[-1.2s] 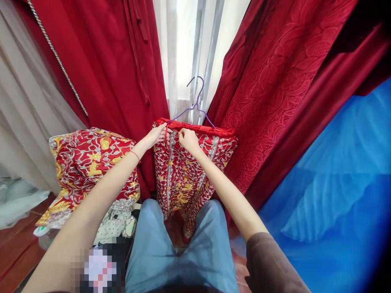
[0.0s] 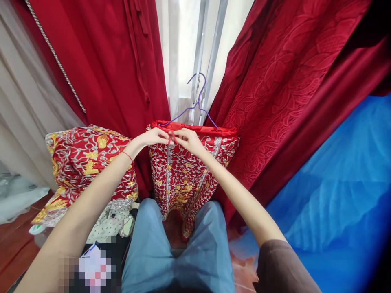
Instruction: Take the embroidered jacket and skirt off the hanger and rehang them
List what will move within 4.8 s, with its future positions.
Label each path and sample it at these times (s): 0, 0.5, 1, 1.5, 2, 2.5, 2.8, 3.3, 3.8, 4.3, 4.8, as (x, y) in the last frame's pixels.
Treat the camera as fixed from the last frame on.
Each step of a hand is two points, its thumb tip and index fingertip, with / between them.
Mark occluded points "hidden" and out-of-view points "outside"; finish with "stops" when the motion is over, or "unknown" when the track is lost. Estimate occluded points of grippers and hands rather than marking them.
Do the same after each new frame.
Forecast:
red embroidered skirt: (186, 173) (187, 173) (186, 173) (184, 171) (184, 170) (185, 171) (185, 170) (185, 169) (186, 167) (186, 167) (187, 161)
left hand: (173, 144)/(170, 144) (172, 139)/(169, 142) (157, 133)/(158, 133) (156, 126)/(157, 125) (155, 129)/(155, 127) (154, 129)/(154, 127) (154, 127)/(154, 126) (157, 125)/(159, 117) (161, 122)/(162, 122) (159, 120)/(159, 119) (156, 111)/(155, 112)
right hand: (173, 137)/(170, 135) (170, 137)/(169, 137) (177, 138)/(175, 134) (181, 122)/(182, 122) (186, 125)/(186, 123) (188, 131)/(187, 129) (190, 134)/(187, 133) (195, 133)/(197, 129) (225, 136)/(226, 136) (225, 136)/(225, 136) (226, 122)/(227, 124)

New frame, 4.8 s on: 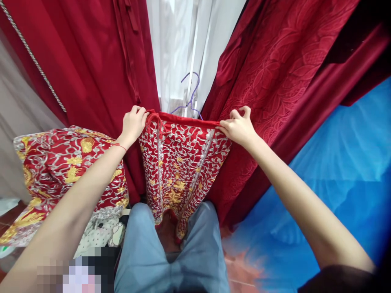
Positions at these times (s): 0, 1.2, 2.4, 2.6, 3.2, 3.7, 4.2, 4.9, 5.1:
red embroidered skirt: (180, 164) (176, 166) (185, 156) stops
red and gold embroidered jacket: (68, 171) (77, 169) (104, 158) (136, 180) (160, 193) (171, 193) (178, 204) (179, 174) (174, 162)
left hand: (147, 112)/(146, 113) (128, 133)/(120, 128) (65, 104)/(83, 116) (125, 146)/(133, 141) (170, 159)/(175, 168) (167, 161)/(168, 167) (173, 201)/(173, 204) (164, 158)/(163, 157) (162, 140)/(157, 139)
right hand: (218, 125)/(218, 126) (199, 136)/(198, 131) (145, 109)/(131, 101) (165, 120)/(152, 117) (159, 180)/(168, 160) (185, 182)/(181, 173) (186, 183)/(181, 179) (190, 141)/(186, 139) (190, 123)/(189, 123)

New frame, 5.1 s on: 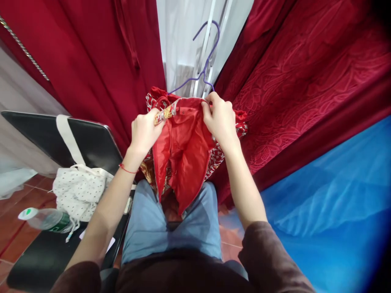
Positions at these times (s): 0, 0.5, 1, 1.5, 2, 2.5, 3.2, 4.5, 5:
red embroidered skirt: (217, 155) (217, 155) (194, 141) (188, 146) (184, 148) stops
red and gold embroidered jacket: (180, 151) (153, 141) (130, 146) (128, 129) (125, 143) (130, 134) (176, 95) (187, 95) (194, 98)
left hand: (166, 120)/(160, 117) (138, 73)/(128, 76) (111, 67)/(100, 69) (137, 68)/(126, 63) (164, 95)/(156, 91) (196, 67)/(181, 67) (191, 76)/(178, 79) (174, 82)/(163, 95) (182, 99)/(167, 107)
right hand: (203, 98)/(201, 99) (160, 75)/(159, 79) (151, 105)/(160, 110) (154, 113)/(160, 111) (212, 75)/(212, 80) (201, 77)/(204, 93) (197, 104)/(203, 107) (210, 80)/(206, 88) (211, 79)/(209, 88)

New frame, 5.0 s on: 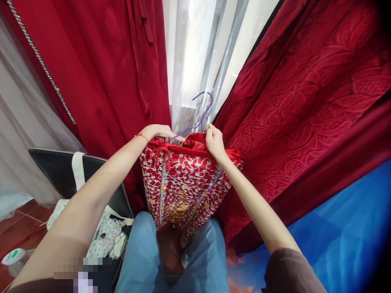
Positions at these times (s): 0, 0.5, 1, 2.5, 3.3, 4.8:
red and gold embroidered jacket: (194, 141) (189, 142) (196, 144) (189, 138) (183, 138) (171, 126)
left hand: (184, 141)/(171, 145) (171, 145)/(166, 145) (171, 154)/(169, 155) (175, 131)/(176, 127) (181, 121)/(179, 123) (162, 107)/(160, 104)
right hand: (208, 128)/(207, 134) (207, 129)/(204, 133) (207, 129)/(204, 134) (200, 130)/(202, 129) (194, 126)/(192, 126) (192, 125)/(192, 125)

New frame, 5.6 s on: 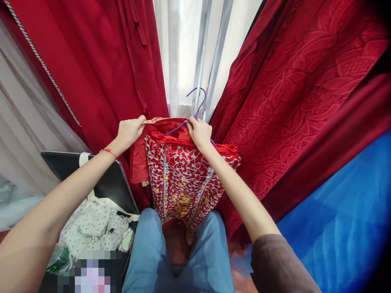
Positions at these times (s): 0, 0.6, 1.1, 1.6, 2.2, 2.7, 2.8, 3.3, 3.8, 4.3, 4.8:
red and gold embroidered jacket: (147, 146) (144, 160) (149, 167) (156, 168) (157, 172) (157, 168) (158, 169) (160, 173) stops
left hand: (143, 124)/(144, 123) (150, 143)/(144, 131) (178, 154)/(169, 150) (147, 143)/(137, 133) (164, 143)/(164, 136) (150, 134)/(151, 141) (152, 133)/(150, 142) (175, 142)/(164, 143) (174, 140)/(166, 144) (180, 132)/(173, 140) (187, 128)/(180, 135)
right hand: (189, 122)/(189, 122) (188, 123)/(188, 122) (189, 123)/(188, 122) (187, 123)/(189, 124) (187, 124)/(190, 126) (188, 124)/(190, 125) (188, 124)/(190, 126) (196, 126)/(196, 115) (199, 131)/(198, 140) (193, 138)/(198, 138) (195, 143)/(198, 141)

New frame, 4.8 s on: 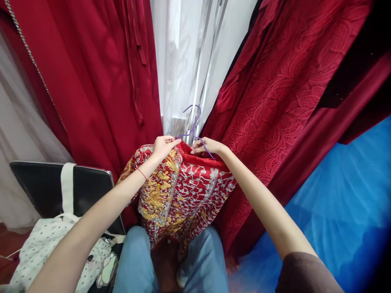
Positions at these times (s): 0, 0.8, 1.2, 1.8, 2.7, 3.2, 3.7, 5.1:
red and gold embroidered jacket: (158, 183) (157, 183) (156, 185) (156, 174) (162, 163) (161, 167) (184, 175) (180, 189)
left hand: (183, 140)/(175, 146) (185, 138)/(181, 141) (180, 137)/(176, 143) (201, 147)/(203, 130) (217, 171)/(210, 147) (210, 169)/(206, 155) (201, 150)/(206, 150) (182, 137)/(172, 144)
right hand: (190, 154)/(192, 152) (194, 152)/(198, 153) (209, 149)/(211, 146) (218, 143)/(219, 147) (246, 152)/(246, 163) (228, 183)/(235, 187) (221, 195)/(219, 190) (189, 173)/(190, 179)

